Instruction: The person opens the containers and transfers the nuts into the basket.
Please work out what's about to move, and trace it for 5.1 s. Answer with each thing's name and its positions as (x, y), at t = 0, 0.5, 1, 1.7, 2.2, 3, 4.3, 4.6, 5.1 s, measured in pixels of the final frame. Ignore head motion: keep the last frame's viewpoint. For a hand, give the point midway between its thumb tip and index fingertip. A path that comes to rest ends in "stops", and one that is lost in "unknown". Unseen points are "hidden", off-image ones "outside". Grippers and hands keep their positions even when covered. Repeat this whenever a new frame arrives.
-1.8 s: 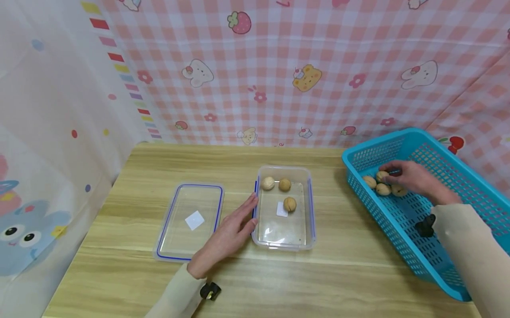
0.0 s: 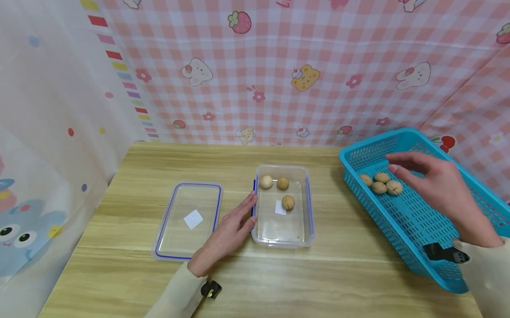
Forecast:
pale cream walnut: (266, 182) (266, 182) (266, 182) (266, 182) (266, 182) (266, 182) (266, 190) (267, 194) (269, 196)
right hand: (381, 163) (369, 172) (343, 177) (297, 181) (281, 183) (266, 181) (262, 191) (263, 195) (264, 195)

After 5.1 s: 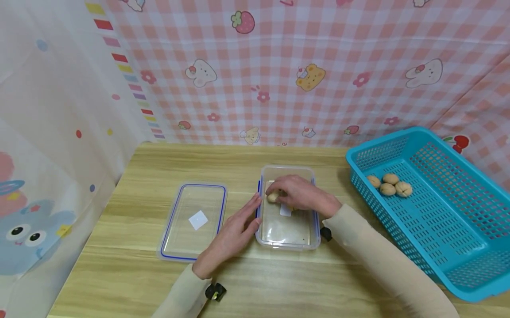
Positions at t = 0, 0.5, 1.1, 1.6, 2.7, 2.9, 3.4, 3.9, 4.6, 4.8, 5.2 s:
pale cream walnut: (273, 197) (275, 191) (287, 191) (300, 191) (353, 184) (367, 184) (409, 184) (438, 177) (436, 170) (432, 169) (428, 171)
right hand: (268, 196) (271, 191) (282, 191) (295, 191) (349, 184) (362, 185) (403, 183) (428, 174) (424, 167) (421, 167) (416, 168)

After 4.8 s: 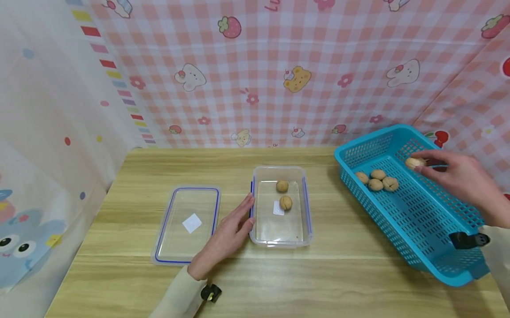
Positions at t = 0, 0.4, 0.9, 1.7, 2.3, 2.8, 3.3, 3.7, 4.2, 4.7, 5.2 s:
pale cream walnut: (414, 163) (411, 165) (408, 173) (408, 186) (406, 188) stops
right hand: (405, 162) (401, 163) (397, 171) (398, 182) (395, 184) (394, 183) (406, 170) (411, 164) (409, 165) (388, 177) (352, 182)

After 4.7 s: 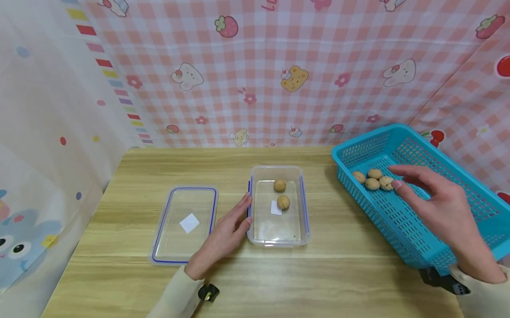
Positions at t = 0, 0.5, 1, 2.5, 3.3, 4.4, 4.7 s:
golden brown walnut: (280, 185) (280, 185) (280, 185) (280, 185) (277, 187) (274, 196) (276, 196)
right hand: (384, 176) (349, 181) (320, 180) (273, 182) (264, 185) (264, 192) (266, 194)

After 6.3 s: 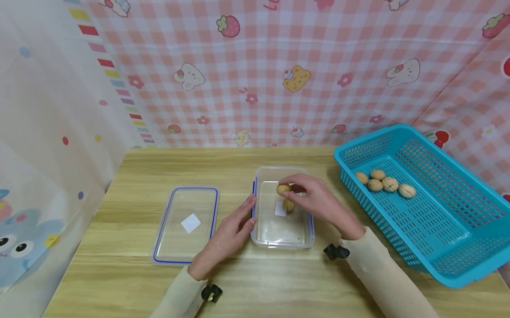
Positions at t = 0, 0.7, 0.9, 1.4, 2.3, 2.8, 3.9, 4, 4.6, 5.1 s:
golden brown walnut: (284, 189) (301, 187) (310, 187) (331, 184) (380, 178) (394, 173) (390, 185) (389, 186) (383, 193) (384, 197)
right hand: (278, 188) (297, 187) (305, 186) (326, 182) (370, 179) (384, 174) (376, 180) (375, 182) (372, 189) (372, 193)

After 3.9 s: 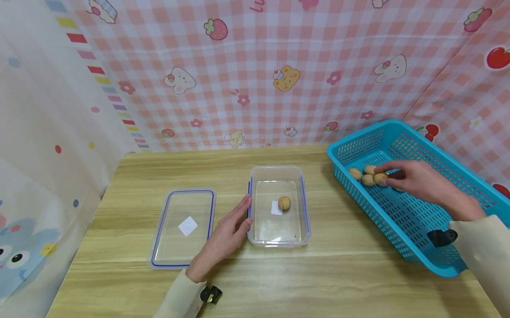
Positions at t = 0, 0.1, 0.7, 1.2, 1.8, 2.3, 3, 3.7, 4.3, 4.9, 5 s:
golden brown walnut: (381, 179) (380, 181) (375, 188) (376, 192) stops
right hand: (369, 176) (368, 178) (366, 185) (366, 189) (364, 190) (367, 186) (380, 169) (377, 165) (348, 174) (319, 189) (313, 190)

